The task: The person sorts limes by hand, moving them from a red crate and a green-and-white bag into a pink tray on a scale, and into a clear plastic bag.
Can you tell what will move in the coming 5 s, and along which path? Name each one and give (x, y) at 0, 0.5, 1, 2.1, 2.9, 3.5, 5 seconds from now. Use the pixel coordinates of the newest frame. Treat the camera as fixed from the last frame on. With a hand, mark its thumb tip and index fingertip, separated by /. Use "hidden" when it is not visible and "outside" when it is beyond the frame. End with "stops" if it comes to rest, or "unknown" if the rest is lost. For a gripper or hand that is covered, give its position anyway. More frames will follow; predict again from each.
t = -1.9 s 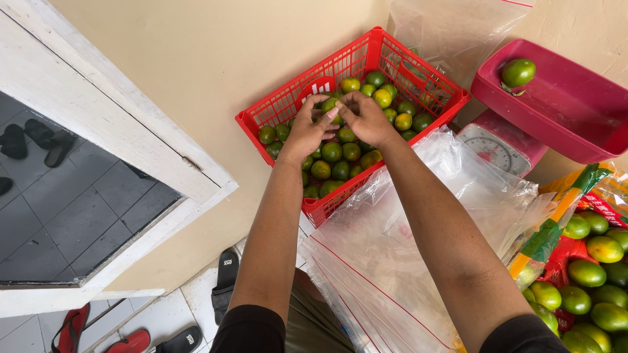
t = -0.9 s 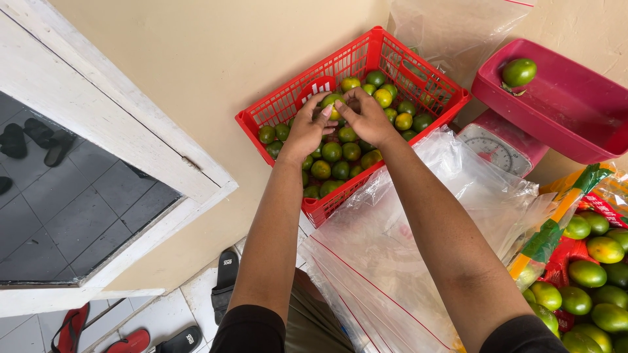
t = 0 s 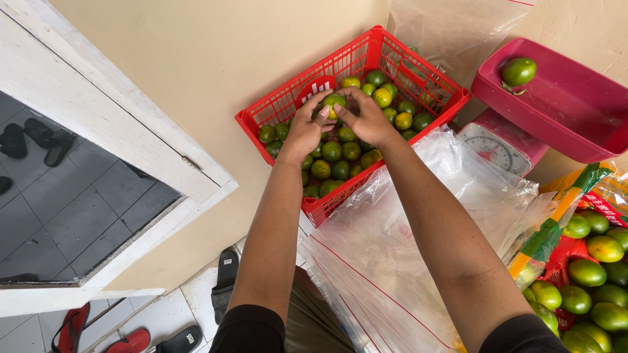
yellow-green lime: (334, 105) (337, 106) (346, 100) (493, 84) stops
left hand: (327, 104)/(333, 87) (336, 112)/(327, 102) (344, 110)/(334, 105) (470, 126)/(498, 91) (397, 118)/(420, 90) (317, 150)/(318, 133) (330, 122)/(316, 109)
right hand: (335, 103)/(337, 95) (340, 97)/(336, 92) (351, 95)/(352, 90) (504, 77)/(508, 75) (504, 50)/(496, 47) (351, 133)/(337, 114) (338, 96)/(342, 89)

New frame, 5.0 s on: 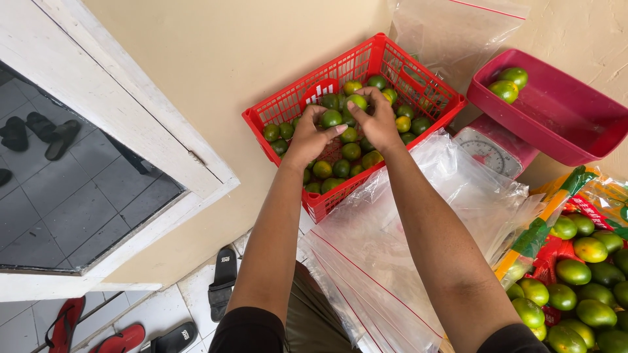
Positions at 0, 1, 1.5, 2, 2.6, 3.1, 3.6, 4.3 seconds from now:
light green lime: (356, 104) (349, 116) (355, 113) (357, 113) (356, 110) stops
left hand: (343, 126)/(329, 113) (317, 105)/(332, 113) (333, 108)/(331, 103) (329, 106)/(332, 100) stops
right hand: (352, 100)/(356, 93) (351, 96)/(341, 105) (363, 96)/(345, 99) (366, 95)/(345, 95) (357, 103)/(354, 95) (349, 103)/(346, 96) (349, 102)/(347, 95) (345, 105)/(349, 97)

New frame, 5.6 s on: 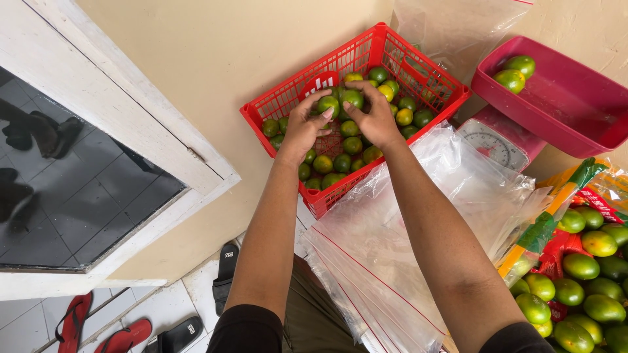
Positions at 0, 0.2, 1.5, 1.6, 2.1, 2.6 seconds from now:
green lime: (328, 107) (327, 107) (337, 105) (340, 105) (356, 103) (509, 47)
left hand: (333, 108)/(330, 91) (332, 110)/(332, 90) (333, 106)/(336, 93) (334, 105)/(337, 93) (348, 105)/(348, 94) (500, 82)/(497, 39)
right hand: (346, 99)/(347, 85) (347, 97)/(353, 88) (344, 99)/(340, 89) (338, 102)/(337, 91) (352, 103)/(356, 91) (510, 40)/(516, 41)

